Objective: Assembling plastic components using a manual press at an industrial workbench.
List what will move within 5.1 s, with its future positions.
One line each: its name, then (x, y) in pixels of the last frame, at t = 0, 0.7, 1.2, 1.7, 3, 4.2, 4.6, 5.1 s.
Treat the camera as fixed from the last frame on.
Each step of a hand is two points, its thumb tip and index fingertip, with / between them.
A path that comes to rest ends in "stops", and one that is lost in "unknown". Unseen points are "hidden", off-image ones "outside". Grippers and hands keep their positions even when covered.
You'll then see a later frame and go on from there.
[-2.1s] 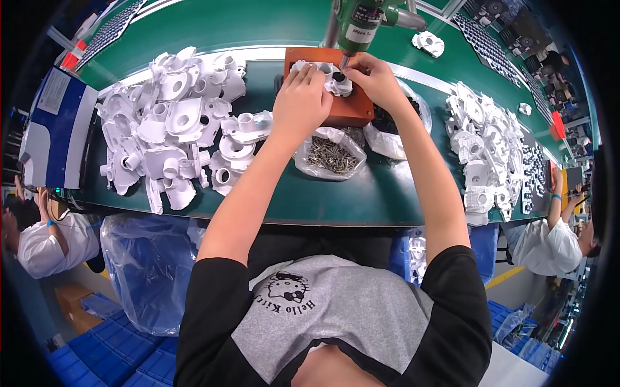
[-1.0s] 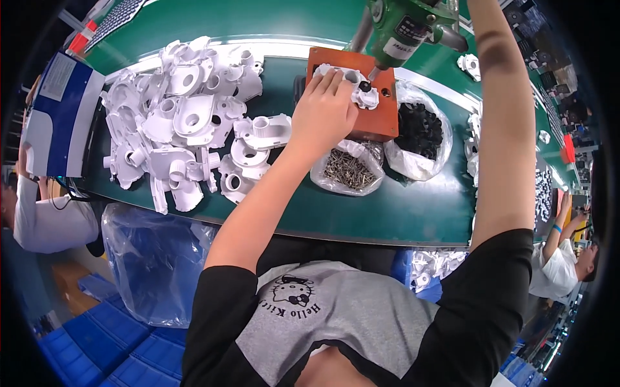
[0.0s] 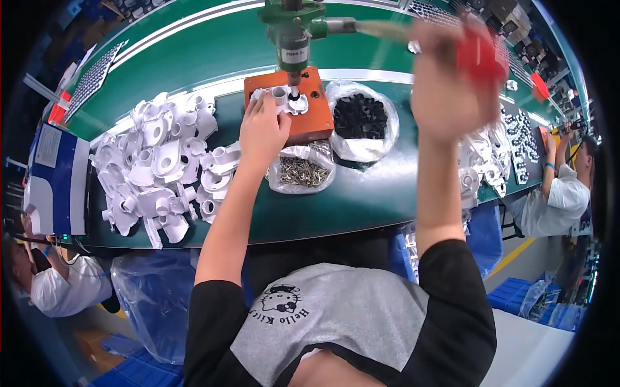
white plastic housing assembly: (280, 101) (348, 98) (242, 56) (328, 72) stops
metal press lever with red grip: (417, 35) (337, 8) stops
white plastic housing with tube: (223, 158) (223, 158) (223, 158) (227, 158) (278, 151) (317, 190) (277, 120) (281, 98)
white plastic cover plate: hidden hidden (460, 182) (456, 168) (382, 184) (326, 188) (286, 125) hidden
left hand: (279, 113)/(271, 97) (261, 107)/(258, 90) (213, 64)/(206, 60) (227, 151)/(210, 147) (264, 154)/(266, 136) (322, 201)/(313, 188) (269, 141)/(263, 130) (285, 111)/(281, 105)
right hand: (476, 66)/(443, 29) (439, 144)/(443, 132) (460, 183)/(474, 180) (467, 173)/(471, 166) (383, 175)/(381, 153) (327, 185)/(324, 160) (367, 120)/(369, 109) (366, 110)/(369, 108)

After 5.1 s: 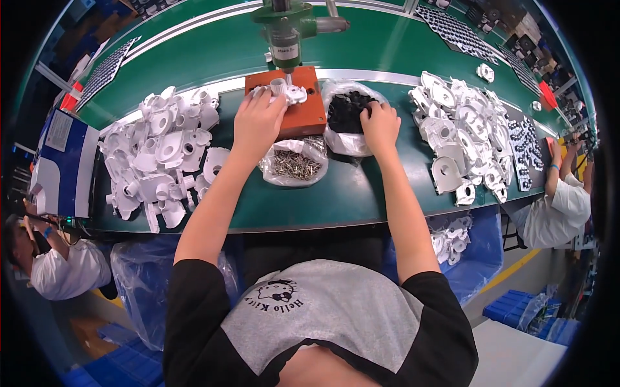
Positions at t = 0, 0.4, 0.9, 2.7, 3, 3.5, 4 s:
small black plastic cap: hidden hidden (306, 81) (290, 93) stops
right hand: (364, 109)/(369, 107) (370, 113)/(372, 110) (312, 80)/(310, 75) (294, 171)/(293, 165) (293, 168)/(293, 161) (293, 162)/(293, 156) (294, 161)/(291, 154)

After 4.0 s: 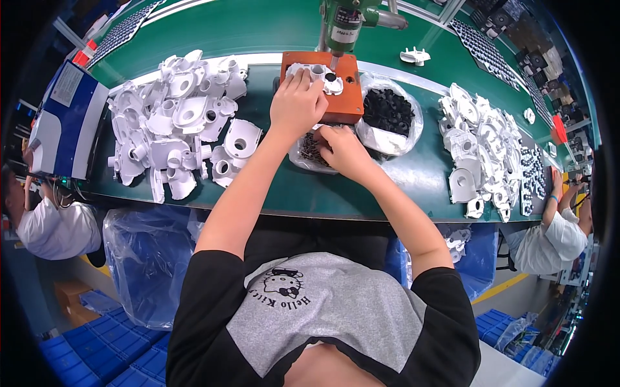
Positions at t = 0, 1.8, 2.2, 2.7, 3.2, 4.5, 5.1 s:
right hand: (321, 146)/(320, 139) (321, 146)/(320, 140) (321, 145)/(320, 140) (321, 145)/(320, 140) (321, 146)/(319, 140) (333, 71)/(335, 69) (333, 73)/(336, 72)

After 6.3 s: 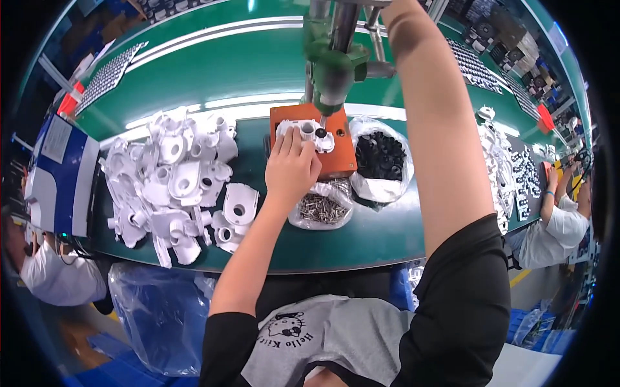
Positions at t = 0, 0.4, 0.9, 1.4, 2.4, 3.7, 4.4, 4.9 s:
metal press lever with red grip: (376, 24) (506, 133) (465, 15) (428, 55) stops
white plastic housing with tube: (305, 135) (351, 132) (386, 142) (340, 85) (344, 61) stops
white plastic housing with tube: (240, 204) (240, 204) (240, 204) (240, 204) (272, 164) (340, 233) (361, 170) (352, 128)
white plastic cover plate: (477, 232) (477, 232) (477, 232) (481, 225) (453, 224) (347, 229) (364, 169) hidden
small black plastic cap: (321, 133) (321, 133) (353, 126) hidden hidden hidden hidden hidden
left hand: (309, 151)/(305, 145) (342, 146)/(339, 139) (341, 134)/(330, 114) (322, 85)/(301, 64) (272, 172)/(262, 166) (351, 228)/(354, 197) (347, 186)/(339, 178) (344, 135)/(339, 126)
right hand: outside (559, 255)/(546, 230) outside (464, 234)/(475, 222) (462, 235)/(471, 220) (352, 246)/(356, 215) (407, 187)/(414, 169) (439, 163)/(441, 159)

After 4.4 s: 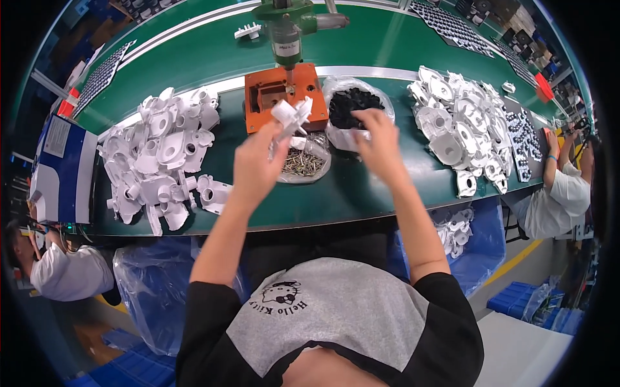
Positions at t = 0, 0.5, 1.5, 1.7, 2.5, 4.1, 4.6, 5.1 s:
metal press lever with red grip: (331, 7) (331, 7) (331, 7) (331, 7) (331, 7) outside (350, 71) outside
white plastic housing with tube: (291, 118) (282, 89) (273, 94) (275, 96) (276, 96) (284, 92) (271, 98) (274, 93)
small black plastic cap: hidden (384, 105) (287, 93) stops
left hand: (286, 139)/(277, 134) (281, 100)/(275, 93) (287, 109)/(279, 97) (287, 109)/(278, 97) (288, 109)/(280, 97) (297, 108)/(290, 101) (285, 111)/(273, 98) (262, 104)/(254, 83)
right hand: (354, 132)/(356, 113) (385, 105)/(387, 101) (296, 102)/(294, 87) (296, 140)/(297, 135) (296, 159)/(296, 154) outside (406, 156)/(394, 154) (317, 6)/(312, 1)

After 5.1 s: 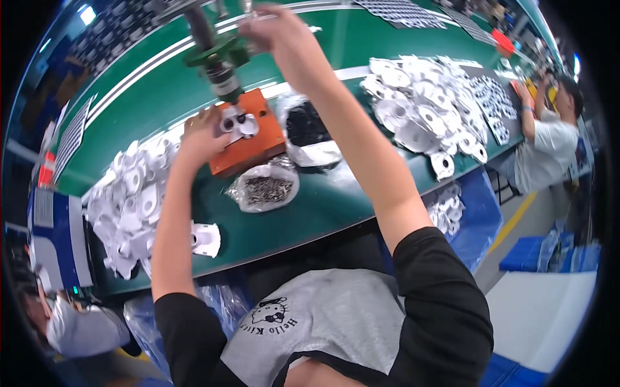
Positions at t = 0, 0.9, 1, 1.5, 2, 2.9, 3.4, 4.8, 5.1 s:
metal press lever with red grip: (248, 12) (269, 24) (269, 24) (269, 24) (269, 24) hidden hidden hidden hidden
white plastic housing with tube: (231, 125) (264, 78) stops
white plastic housing with tube: (203, 240) (204, 231) (203, 233) (234, 206) (263, 208) (271, 212) (257, 181) (236, 125) (238, 123)
white plastic cover plate: hidden (439, 103) (439, 105) (317, 193) (291, 198) (290, 205) (271, 185) hidden hidden
left hand: (225, 135)/(214, 115) (217, 251)/(209, 224) (213, 253)/(208, 228) (225, 212)/(230, 203) (245, 190)/(261, 186) (271, 197)/(278, 186) (256, 194)/(249, 182) (246, 139)/(242, 127) (249, 137)/(245, 125)
right hand: (252, 28)/(248, 23) (440, 121)/(442, 115) (443, 118)/(446, 112) (325, 185)/(313, 160) (295, 188)/(287, 173) (289, 186)/(279, 177) (283, 177)/(279, 163) (250, 108)/(253, 105) (252, 111)/(253, 90)

